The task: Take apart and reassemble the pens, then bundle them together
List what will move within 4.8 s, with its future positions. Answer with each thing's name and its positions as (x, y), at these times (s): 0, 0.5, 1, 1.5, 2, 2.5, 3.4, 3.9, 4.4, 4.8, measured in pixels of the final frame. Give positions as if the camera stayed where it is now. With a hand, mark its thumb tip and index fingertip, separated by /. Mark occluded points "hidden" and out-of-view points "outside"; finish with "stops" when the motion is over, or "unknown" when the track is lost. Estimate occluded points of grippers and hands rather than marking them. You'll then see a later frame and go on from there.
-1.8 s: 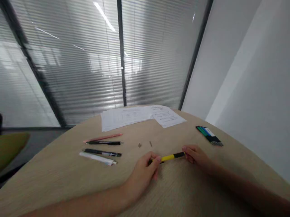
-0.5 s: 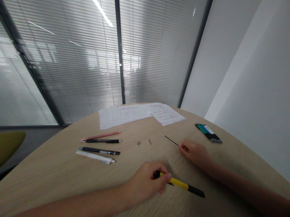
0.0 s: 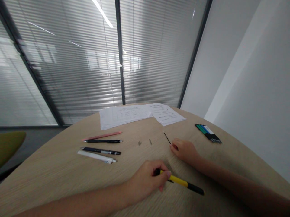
yellow pen barrel: (178, 181) (163, 150) (162, 149) (161, 145) (161, 145) (168, 155) (162, 152) (163, 153) (169, 166) (170, 168)
black pen grip sleeve: (195, 189) (175, 147) (173, 148) (173, 140) (179, 130) (177, 135) stops
small white plastic tube: hidden hidden (184, 150) (182, 144) hidden hidden hidden (196, 164) stops
left hand: (171, 173)/(168, 183) (157, 149)/(156, 155) (156, 149)/(156, 150) (155, 147)/(154, 148) (153, 146)/(154, 150) (159, 151)/(158, 157) (158, 148)/(157, 150) (158, 147)/(157, 151) (161, 155)/(159, 162) (163, 159)/(161, 164)
right hand: (171, 146)/(174, 150) (182, 136)/(179, 147) (173, 149)/(169, 148) (174, 142)/(170, 140) (182, 132)/(179, 131) (177, 138)/(180, 139) (179, 134)/(176, 131) (180, 136)/(178, 136) (193, 158)/(195, 157) (194, 160)/(189, 163)

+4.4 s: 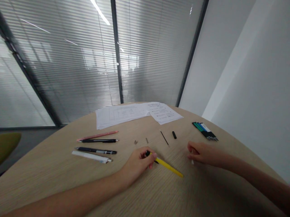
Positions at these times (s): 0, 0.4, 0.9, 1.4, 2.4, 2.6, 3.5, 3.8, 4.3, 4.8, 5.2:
yellow pen barrel: (165, 165) (166, 167) (166, 167) (166, 168) (168, 170) (168, 171) (165, 161) (163, 156) (164, 157) (161, 149) (160, 148)
small white plastic tube: (193, 162) (193, 162) (189, 169) (179, 130) (180, 135) (180, 135) (181, 133) (176, 134) (178, 140) (180, 151) (180, 153)
left hand: (157, 154)/(156, 161) (159, 158)/(157, 163) (159, 158)/(158, 164) (159, 159)/(158, 165) (160, 160)/(159, 166) (160, 161)/(159, 166) (156, 153)/(156, 159) (155, 151)/(155, 155) (155, 150)/(155, 156) (151, 145)/(153, 148) (150, 144)/(152, 147)
right hand: (190, 156)/(192, 155) (191, 159)/(186, 162) (194, 168)/(194, 173) (182, 130)/(179, 130) (181, 132)/(178, 133) (181, 133)/(177, 132) (181, 130)/(182, 132) (177, 131)/(175, 129) (183, 152)/(184, 154) (182, 155)/(181, 154) (184, 155)/(182, 155)

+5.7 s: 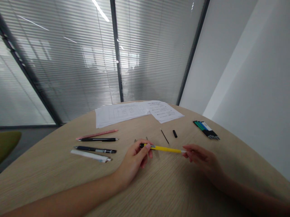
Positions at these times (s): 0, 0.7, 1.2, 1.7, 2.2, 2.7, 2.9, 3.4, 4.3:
yellow pen barrel: (161, 149) (162, 149) (162, 149) (162, 148) (162, 148) (167, 155) (168, 158) (174, 158) (173, 167)
left hand: (151, 145)/(152, 146) (152, 145)/(153, 148) (152, 145)/(153, 148) (152, 144)/(153, 147) (151, 144)/(152, 147) (160, 159)/(160, 157) (162, 163)/(161, 161) (162, 167)/(163, 176) (162, 179)/(165, 175)
right hand: (188, 152)/(183, 150) (187, 152)/(181, 150) (186, 152)/(183, 152) (184, 154)/(183, 153) (182, 155)/(181, 154) (185, 153)/(181, 148) (187, 154)/(181, 151) (200, 168)/(197, 156) (163, 165)/(159, 166)

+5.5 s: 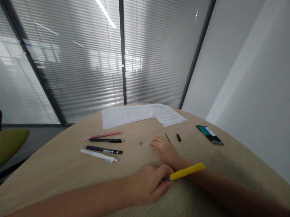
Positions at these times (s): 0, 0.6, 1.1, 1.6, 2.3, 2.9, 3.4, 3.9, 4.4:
yellow pen barrel: (184, 172) (185, 172) (184, 168) (172, 156) (176, 160) (175, 162) (175, 166) (167, 149) (169, 151)
black pen grip sleeve: (179, 137) (179, 137) (179, 137) (189, 144) (195, 147) (196, 148) (188, 160) (174, 139) (176, 143)
left hand: (170, 184)/(170, 182) (170, 183)/(171, 180) (171, 182)/(172, 178) (167, 167)/(166, 165) (167, 172)/(167, 169) (167, 172)/(168, 169) (167, 175)/(168, 172) (163, 157)/(163, 165) (164, 161)/(165, 168)
right hand: (155, 145)/(150, 147) (165, 138)/(162, 135) (179, 135)/(176, 132) (191, 141)/(189, 137) (198, 147)/(198, 145) (198, 147)/(197, 144) (189, 163)/(187, 156) (178, 146)/(175, 144) (179, 138)/(178, 143)

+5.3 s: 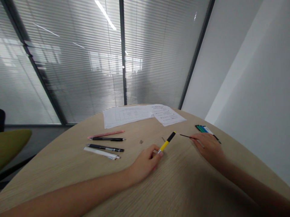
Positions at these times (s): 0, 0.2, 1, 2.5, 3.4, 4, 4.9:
yellow pen barrel: (165, 145) (166, 145) (166, 147) (168, 149) (166, 144) (159, 140) (163, 143)
thin black ink refill: (189, 137) (190, 137) (195, 133) (193, 136) (177, 130) (164, 120) (175, 129)
black pen grip sleeve: (171, 137) (172, 138) (174, 140) (175, 142) (172, 136) (162, 129) (169, 135)
small metal spring: (163, 139) (163, 139) (163, 139) (163, 139) (163, 139) (163, 139) (176, 137)
right hand: (192, 140)/(190, 140) (194, 139)/(191, 139) (198, 136)/(195, 135) (198, 137)/(194, 137) (192, 143)/(188, 133) (169, 144)/(168, 145) (170, 137)/(169, 138)

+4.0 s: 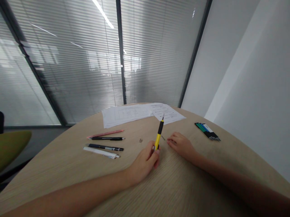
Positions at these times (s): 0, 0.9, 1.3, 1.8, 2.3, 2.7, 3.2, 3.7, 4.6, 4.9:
yellow pen barrel: (158, 139) (163, 142) (164, 147) (164, 147) (164, 146) (164, 147) (164, 148) stops
thin black ink refill: (163, 118) (174, 127) (176, 137) (177, 137) (177, 137) (177, 137) (178, 140) stops
black pen grip sleeve: (161, 127) (169, 133) (171, 141) (171, 141) (171, 141) (171, 141) (172, 143) stops
small metal spring: (163, 138) (175, 135) (181, 134) (182, 134) (181, 135) (181, 136) (181, 138) (181, 138) (180, 140) (180, 140)
left hand: (158, 150)/(159, 153) (160, 151)/(160, 154) (158, 154)/(157, 158) (157, 155)/(157, 158) (158, 155)/(157, 157) (158, 155)/(157, 158) stops
right hand: (169, 142)/(168, 143) (170, 135)/(168, 136) (186, 135)/(183, 140) (185, 136)/(183, 139) (185, 137)/(183, 138) (184, 137)/(182, 138) (184, 138)/(181, 138) (185, 137)/(182, 137) (184, 138)/(182, 139) (183, 137)/(182, 139)

